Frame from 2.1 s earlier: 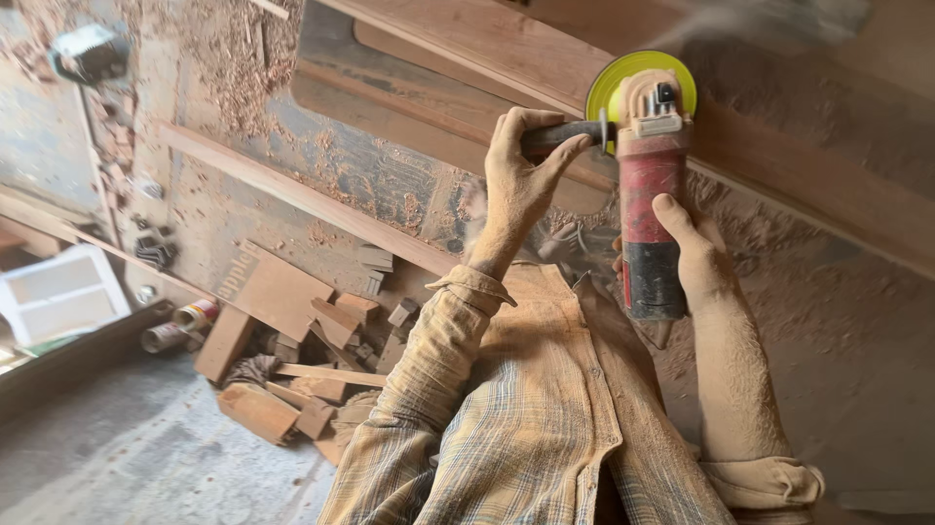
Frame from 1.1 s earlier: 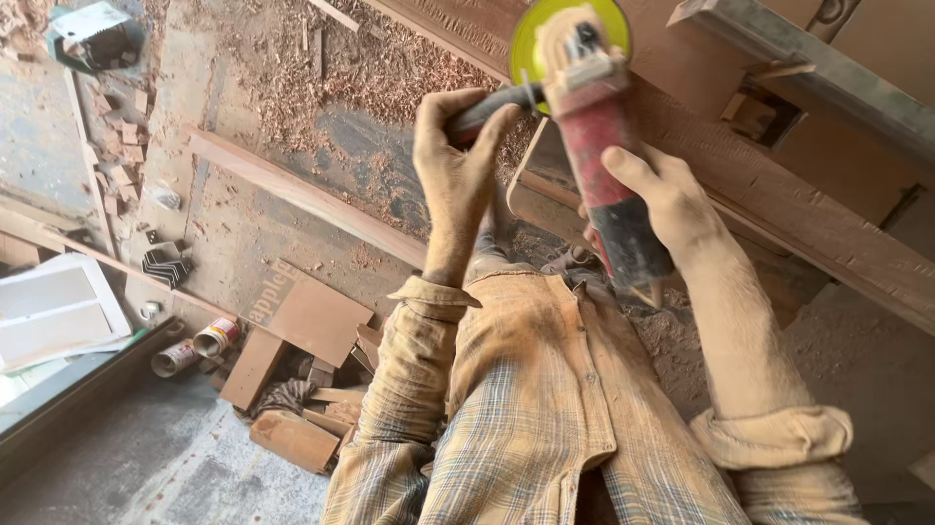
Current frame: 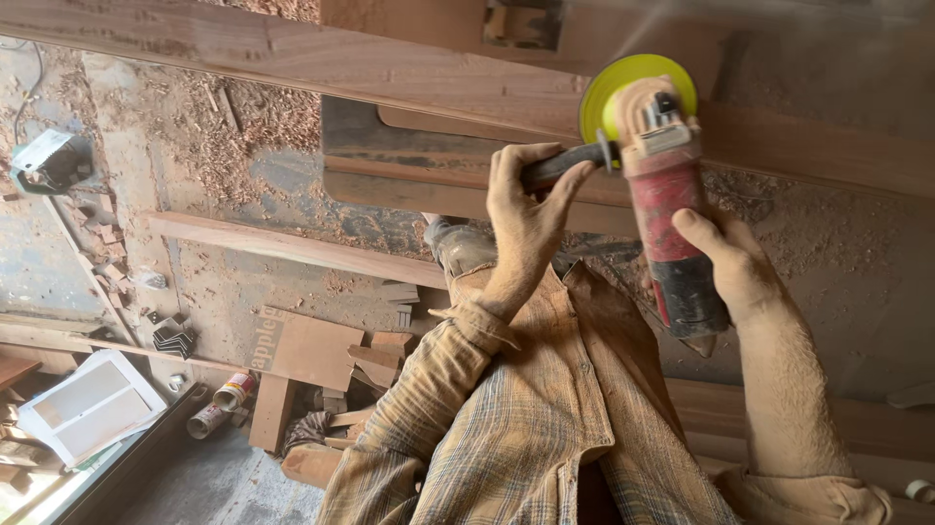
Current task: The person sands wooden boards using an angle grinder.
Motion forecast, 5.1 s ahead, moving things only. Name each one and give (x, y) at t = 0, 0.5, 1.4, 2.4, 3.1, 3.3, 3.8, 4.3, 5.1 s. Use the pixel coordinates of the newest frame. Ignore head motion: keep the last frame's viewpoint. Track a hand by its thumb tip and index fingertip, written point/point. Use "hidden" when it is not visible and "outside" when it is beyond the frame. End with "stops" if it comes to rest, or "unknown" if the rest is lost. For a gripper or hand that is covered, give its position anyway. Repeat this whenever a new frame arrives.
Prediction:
red angle grinder with yellow disc: (665, 190) (648, 197) (255, 221) (356, 208) (238, 183) (175, 190) (27, 180) outside (77, 229)
left hand: (581, 170)/(548, 154) (571, 176)/(536, 158) (196, 225)/(174, 219) (292, 205)/(268, 197) (170, 191)/(142, 185) (91, 197)/(74, 192) outside outside (8, 235)/outside
right hand: (685, 218)/(657, 217) (669, 226)/(646, 227) (257, 239)/(291, 241) (368, 227)/(381, 228) (264, 195)/(288, 210) (209, 197)/(238, 213) (25, 195)/(84, 206) outside/(55, 219) (88, 251)/(139, 251)

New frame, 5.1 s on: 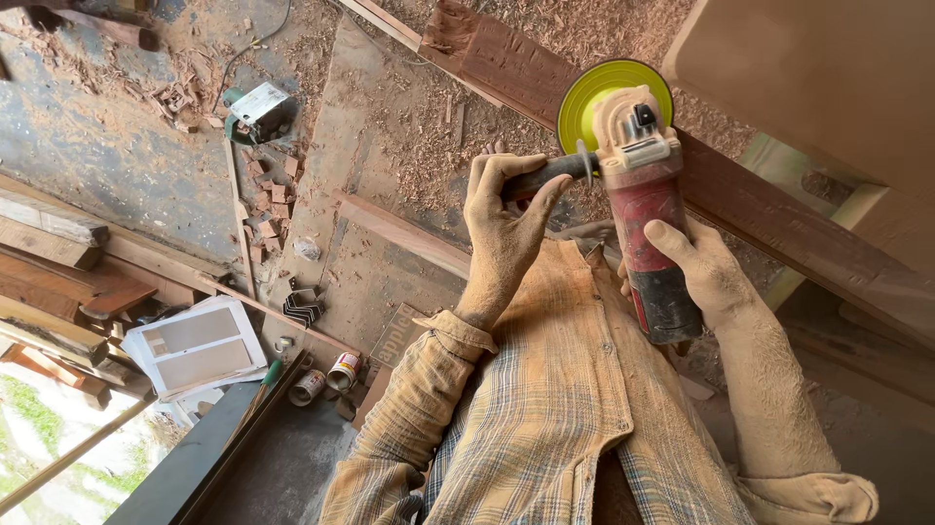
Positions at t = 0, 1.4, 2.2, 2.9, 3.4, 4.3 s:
red angle grinder with yellow disc: (643, 194) (724, 227) (781, 237) (525, 158) (505, 160) (568, 187)
left hand: (565, 180)/(540, 160) (651, 207)/(625, 182) (723, 194)/(697, 155) (532, 297)/(468, 196) (516, 282)/(458, 178) (552, 320)/(517, 205)
right hand: (652, 221)/(629, 229) (741, 255)/(698, 252) (767, 277)/(753, 227) (505, 206)/(510, 165) (503, 163)/(509, 134) (563, 200)/(546, 182)

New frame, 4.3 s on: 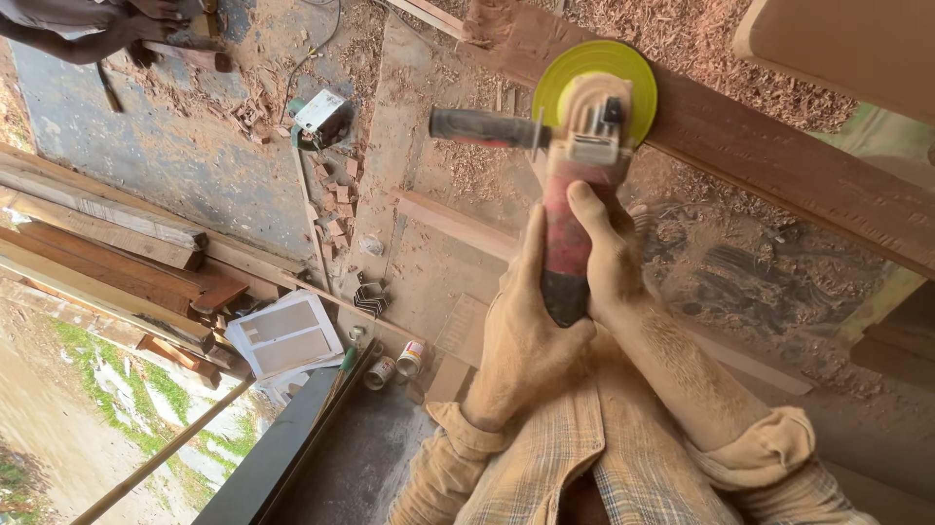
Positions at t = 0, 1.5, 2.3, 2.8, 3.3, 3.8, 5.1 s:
red angle grinder with yellow disc: (584, 175) (635, 166) (483, 124) (605, 176) (777, 225) (903, 229) (796, 134)
left hand: (578, 320)/(528, 206) (615, 316)/(581, 182) (518, 258)/(445, 162) (603, 323)/(552, 209) (744, 369)/(726, 233) (823, 377)/(835, 237) (792, 296)/(731, 161)
right hand: (580, 190)/(562, 168) (640, 171)/(614, 164) (483, 133)/(485, 116) (612, 186)/(583, 167) (778, 236)/(724, 223) (913, 242)/(846, 223) (810, 150)/(774, 135)

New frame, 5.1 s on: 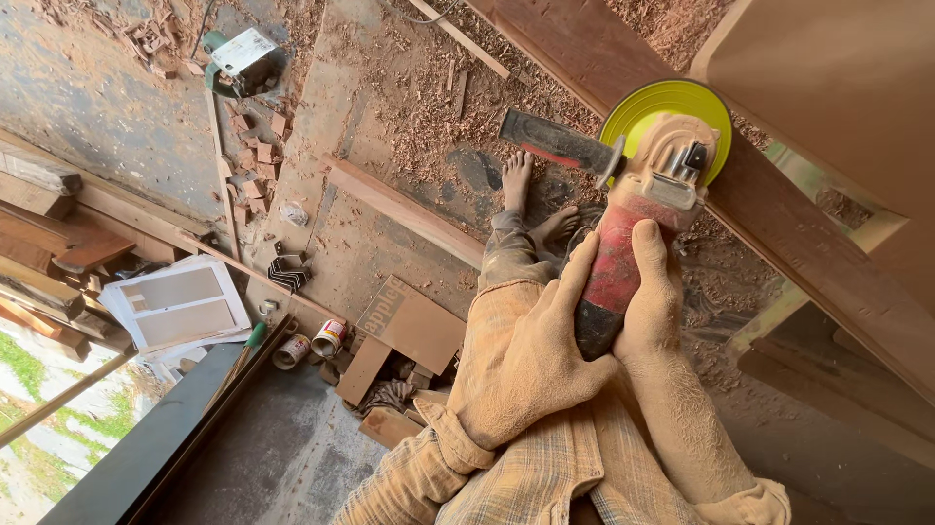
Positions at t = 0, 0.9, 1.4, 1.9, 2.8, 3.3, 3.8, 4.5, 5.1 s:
red angle grinder with yellow disc: (646, 213) outside (511, 93) (565, 167) (773, 290) outside (875, 209) (822, 99) (875, 201)
left hand: (613, 354)/(587, 228) (458, 171)/(386, 9) (491, 251)/(452, 111) (530, 303)/(513, 175) (698, 403)/(729, 295) (821, 403)/outside (778, 319)/(879, 218) (721, 254)/(796, 123) (789, 322)/(857, 201)
right hand: (655, 229)/(640, 204) outside/(426, 9) (525, 99)/(490, 101) (575, 172)/(537, 163) (785, 305)/(725, 277) outside/(872, 289) (897, 223)/(825, 180) (814, 146)/(750, 100) (824, 227)/(800, 190)

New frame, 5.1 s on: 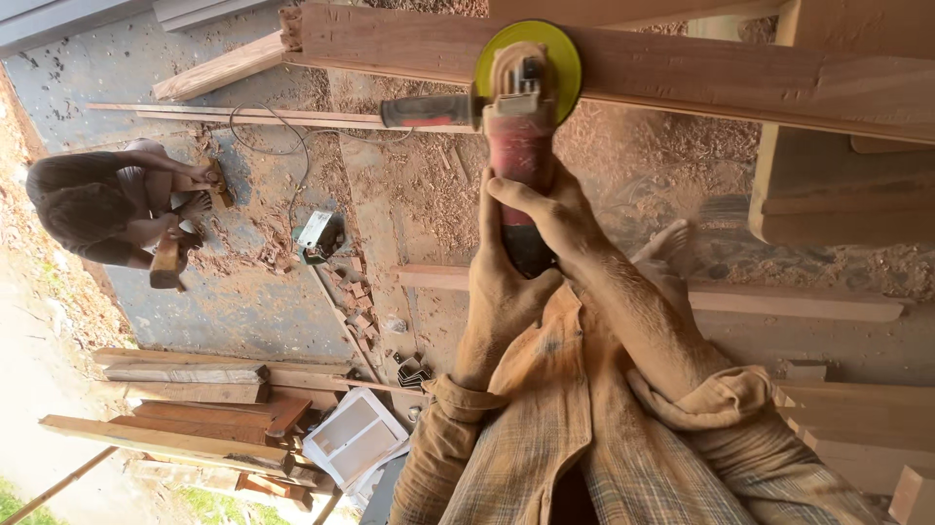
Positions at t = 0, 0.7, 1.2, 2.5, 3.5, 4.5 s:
red angle grinder with yellow disc: (522, 141) (681, 121) (840, 54) (669, 6) (637, 65) (923, 93)
left hand: (551, 263)/(481, 167) (681, 262)/(631, 140) (805, 208)/(781, 67) (663, 152)/(626, 30) (655, 202)/(592, 100) (881, 238)/(890, 97)
right hand: (493, 192)/(496, 163) (648, 159)/(644, 142) (800, 88)/(775, 85) (641, 54)/(618, 56) (614, 106)/(606, 84) (875, 129)/(848, 117)

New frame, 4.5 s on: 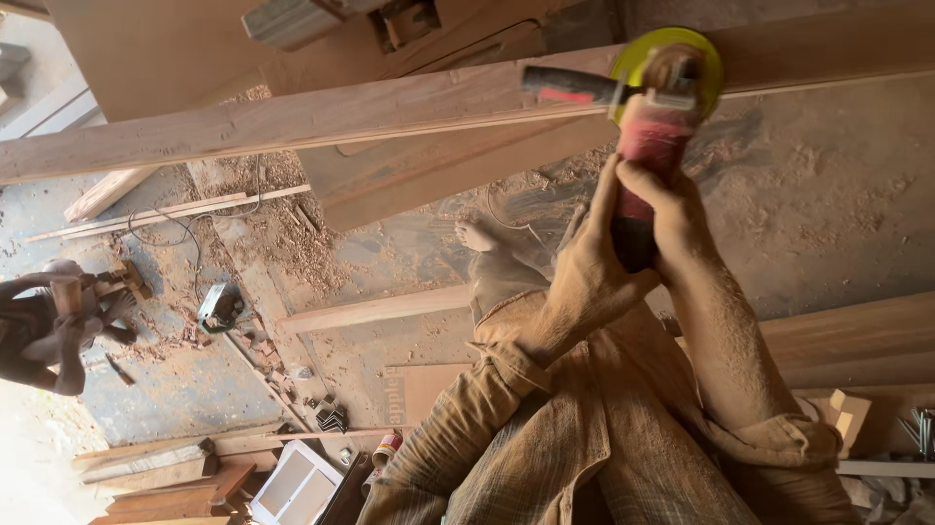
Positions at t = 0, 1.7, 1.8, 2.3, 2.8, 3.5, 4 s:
red angle grinder with yellow disc: (654, 141) (448, 139) (474, 137) hidden hidden (723, 256) (678, 226)
long reddish-brown wooden board: (453, 98) (453, 98) (453, 98) (453, 98) (653, 146) (549, 170) (549, 170)
left hand: (649, 270)/(606, 155) (502, 238)/(415, 174) (512, 259)/(435, 185) (594, 126)/(599, 30) (622, 156)/(602, 95) (663, 322)/(578, 270) (602, 259)/(563, 265)
right hand: (633, 173)/(625, 158) (440, 177)/(442, 156) (450, 177)/(460, 139) unknown

